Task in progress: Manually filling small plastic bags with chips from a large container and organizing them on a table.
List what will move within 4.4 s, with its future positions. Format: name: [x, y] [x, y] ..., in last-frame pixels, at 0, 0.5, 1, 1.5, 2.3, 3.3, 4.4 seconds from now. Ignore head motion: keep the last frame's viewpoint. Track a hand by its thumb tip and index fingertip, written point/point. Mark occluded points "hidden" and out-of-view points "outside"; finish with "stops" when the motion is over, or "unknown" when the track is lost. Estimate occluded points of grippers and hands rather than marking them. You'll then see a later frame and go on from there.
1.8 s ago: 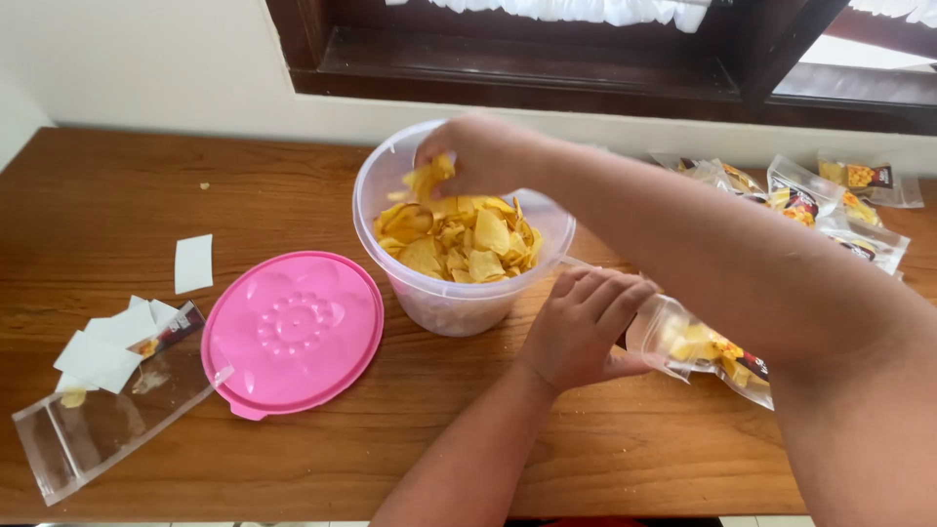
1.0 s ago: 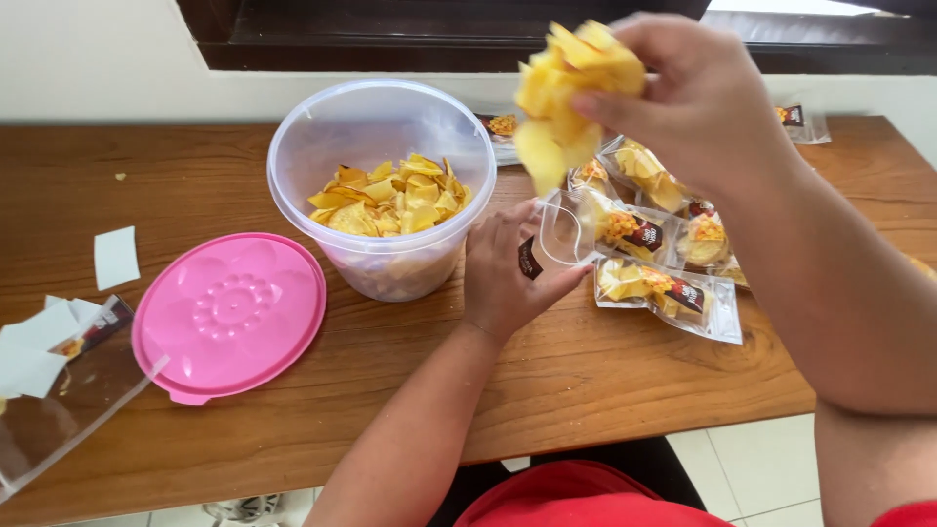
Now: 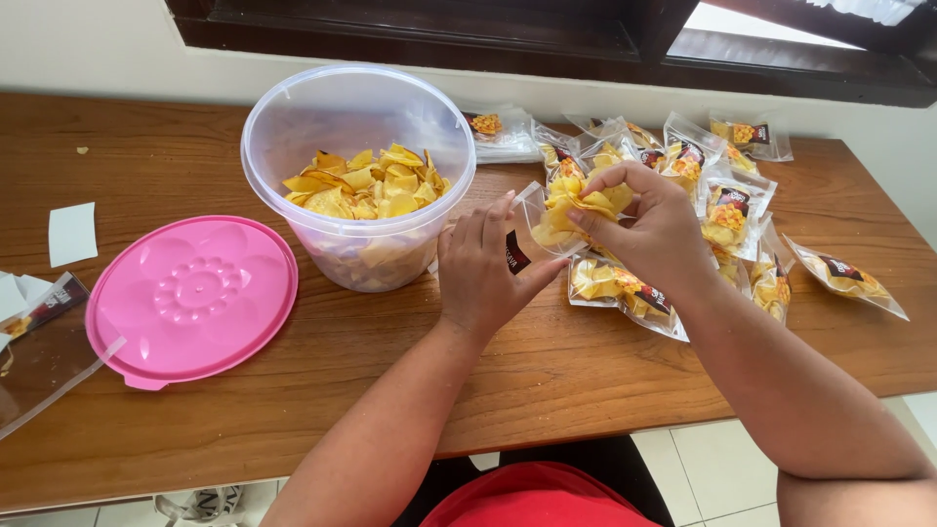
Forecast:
clear zip bag with chips label: [527, 239] [526, 238] [523, 240] [525, 240] [521, 239] [509, 242] [499, 268]
handful of yellow chips: [578, 208] [575, 209] [575, 213] [579, 207] [569, 185] hidden hidden
left hand: [565, 264]/[512, 197] [565, 262]/[511, 197] [562, 263]/[509, 196] [563, 264]/[512, 196] [567, 266]/[508, 195] [549, 271]/[500, 191] [478, 215]/[533, 215]
right hand: [571, 220]/[584, 195] [577, 229]/[587, 197] [585, 229]/[586, 204] [579, 221]/[582, 192] [573, 213]/[559, 189] [580, 190]/[563, 187] [528, 237]/[518, 205]

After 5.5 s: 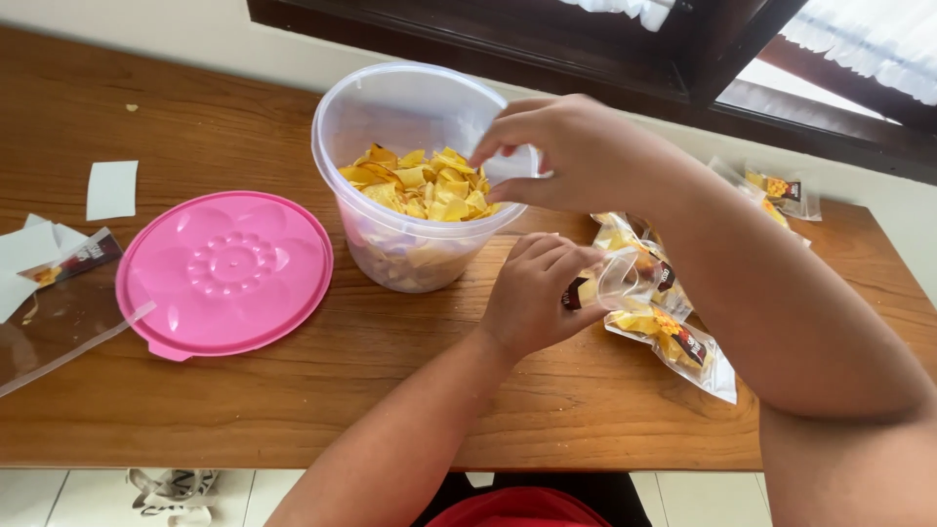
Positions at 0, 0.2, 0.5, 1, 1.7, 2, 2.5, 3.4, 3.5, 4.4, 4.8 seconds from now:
clear zip bag with chips label: [597, 287] [595, 292] [592, 295] [593, 290] [598, 273] [579, 285] [574, 292] [571, 250] [574, 249] [616, 263] [621, 261]
handful of yellow chips: hidden hidden hidden [458, 200] [555, 149] [642, 206] [629, 207] hidden hidden hidden hidden
left hand: [613, 305]/[601, 262] [622, 318]/[600, 253] [622, 316]/[596, 257] [621, 319]/[597, 258] [622, 315]/[602, 236] [614, 306]/[594, 225] [603, 298]/[597, 246] [607, 273]/[556, 205] [609, 279]/[548, 204] [630, 305]/[595, 220] [625, 260]/[617, 206]
right hand: [493, 196]/[471, 170] [465, 223]/[420, 178] [452, 220]/[425, 200] [477, 214]/[451, 194] [547, 181]/[528, 153] [633, 240]/[611, 224] [626, 232]/[608, 198] [605, 252]/[605, 195] [626, 270]/[613, 222] [642, 282]/[627, 233] [645, 267]/[634, 239]

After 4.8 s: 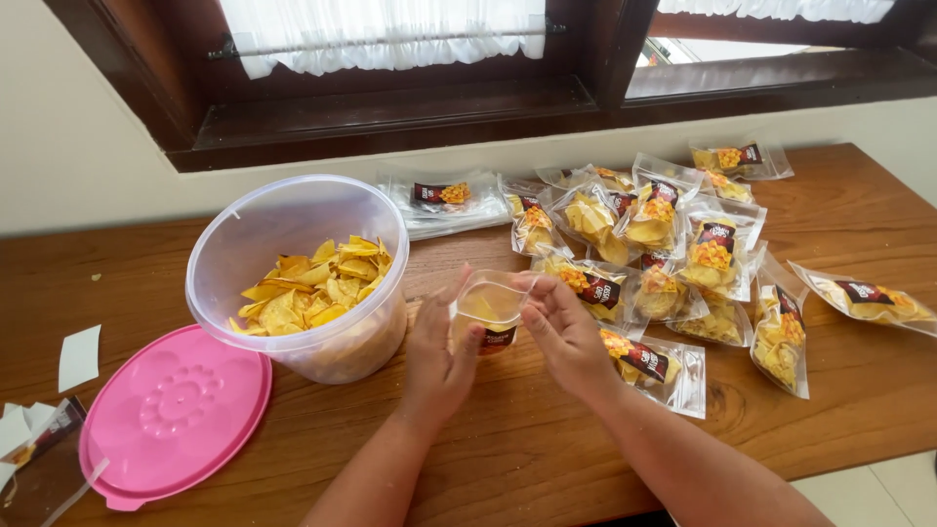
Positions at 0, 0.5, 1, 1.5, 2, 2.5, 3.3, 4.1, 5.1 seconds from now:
clear zip bag with chips label: [490, 315] [496, 357] [507, 351] [526, 359] [527, 367] [515, 371] [513, 352] [535, 292] [612, 266]
left hand: [475, 320]/[466, 263] [463, 315]/[489, 303] [475, 318]/[500, 313] [493, 329]/[502, 323] [502, 334]/[504, 315] [496, 329]/[495, 337] [469, 307]/[493, 303] [463, 311]/[444, 283] [501, 336]/[497, 314]
right hand: [525, 310]/[512, 283] [526, 316]/[539, 330] [518, 324]/[533, 337] [514, 329]/[527, 342] [511, 335]/[529, 340] [509, 334]/[524, 343] [516, 312]/[518, 288] [505, 359]/[498, 309] [491, 273]/[502, 273]

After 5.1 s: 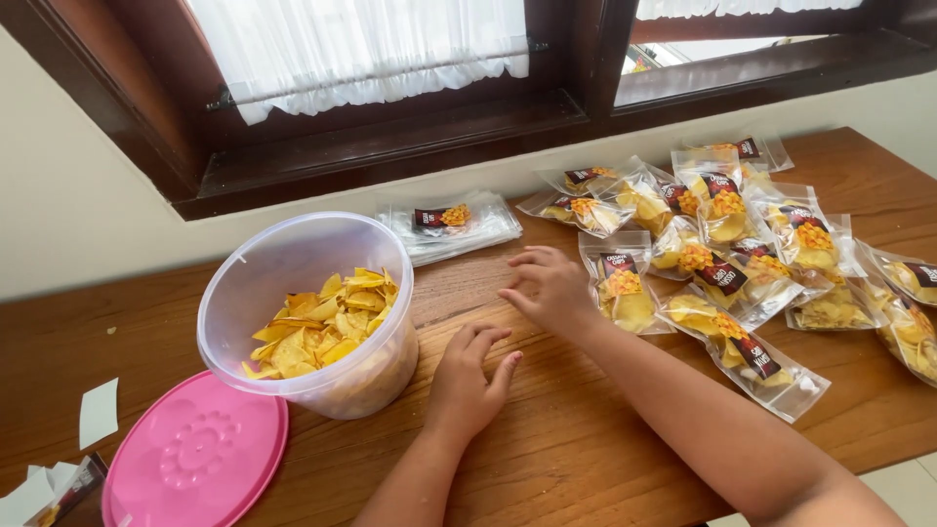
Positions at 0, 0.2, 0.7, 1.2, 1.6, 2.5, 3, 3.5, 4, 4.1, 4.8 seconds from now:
clear zip bag with chips label: hidden hidden hidden hidden hidden [513, 351] [511, 401] [523, 301] [477, 351] [480, 348] [485, 342]
small bunch of empty labeled bags: hidden hidden [433, 218] [425, 207] [461, 187] [500, 339] [510, 316] stops
left hand: [516, 355]/[510, 333] [509, 350]/[506, 330] [508, 348]/[504, 318] [507, 347]/[503, 317] [488, 330]/[464, 288] [480, 330]/[465, 316] [494, 343]/[499, 348] [501, 344]/[480, 321] [546, 382]/[502, 381] [544, 381]/[503, 383] [542, 375]/[521, 383]
right hand: [500, 292]/[510, 290] [468, 265]/[470, 240] [455, 237]/[455, 209] [479, 199]/[476, 206] [511, 209]/[514, 215] [530, 357]/[543, 358] [537, 348]/[545, 299] [601, 281]/[589, 280] [527, 377]/[532, 370] [529, 375]/[528, 370] [532, 373]/[520, 342]

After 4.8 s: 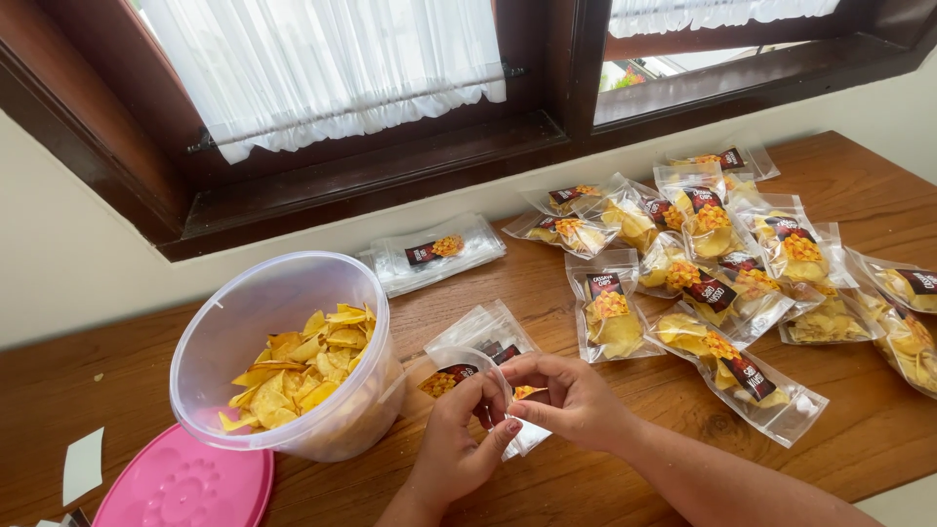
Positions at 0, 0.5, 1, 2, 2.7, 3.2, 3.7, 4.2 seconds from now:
clear zip bag with chips label: [461, 381] [455, 375] [481, 344] [478, 358] [478, 400] [480, 416] [421, 429] [465, 444]
left hand: [519, 415]/[499, 423] [515, 417]/[507, 431] [485, 400]/[482, 422] [540, 429]/[504, 364] [537, 445]/[513, 385] [518, 448]/[483, 369] [487, 488]/[399, 390] [513, 508]/[468, 413]
right hand: [512, 410]/[499, 377] [508, 398]/[503, 377] [521, 395]/[531, 413] [509, 404]/[506, 339] [507, 433]/[494, 416] [501, 450]/[483, 391] [448, 458]/[422, 430] [290, 399]/[251, 359]

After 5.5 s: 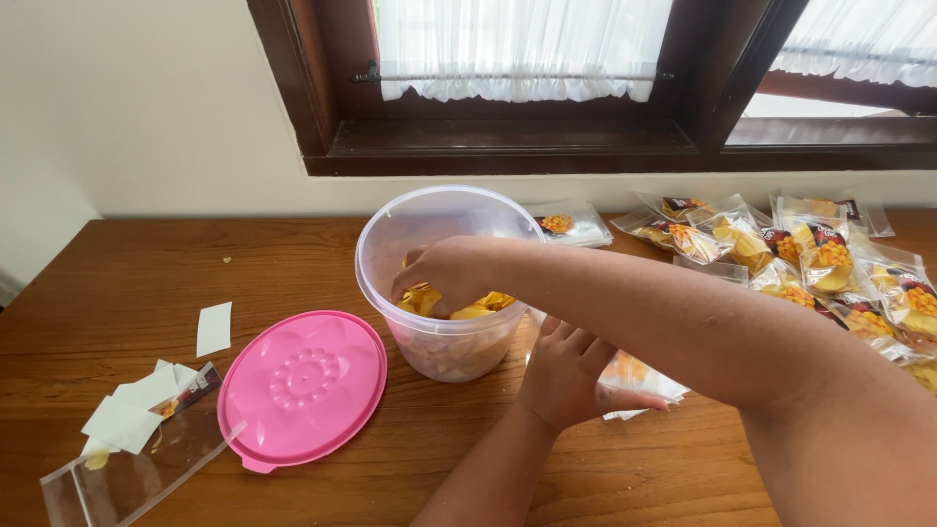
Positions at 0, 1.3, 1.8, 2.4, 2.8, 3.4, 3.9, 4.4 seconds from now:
clear zip bag with chips label: [615, 366] [614, 330] [612, 327] [607, 328] [605, 324] [603, 324] [605, 333] [616, 346]
handful of yellow chips: [422, 297] [694, 301] [642, 301] [643, 302] [622, 300] [611, 315] hidden hidden
left hand: [668, 401]/[634, 325] [664, 377]/[600, 291] [656, 362]/[591, 285] [648, 356]/[585, 284] [647, 357]/[579, 286] [645, 356]/[582, 288] [649, 361]/[587, 290] [675, 386]/[615, 297]
right hand: [435, 316]/[400, 305] [684, 306]/[665, 287] [637, 308]/[631, 273] [639, 298]/[625, 267] [619, 297]/[614, 274] [626, 325]/[620, 298] [634, 321]/[614, 326] [527, 265]/[524, 242]

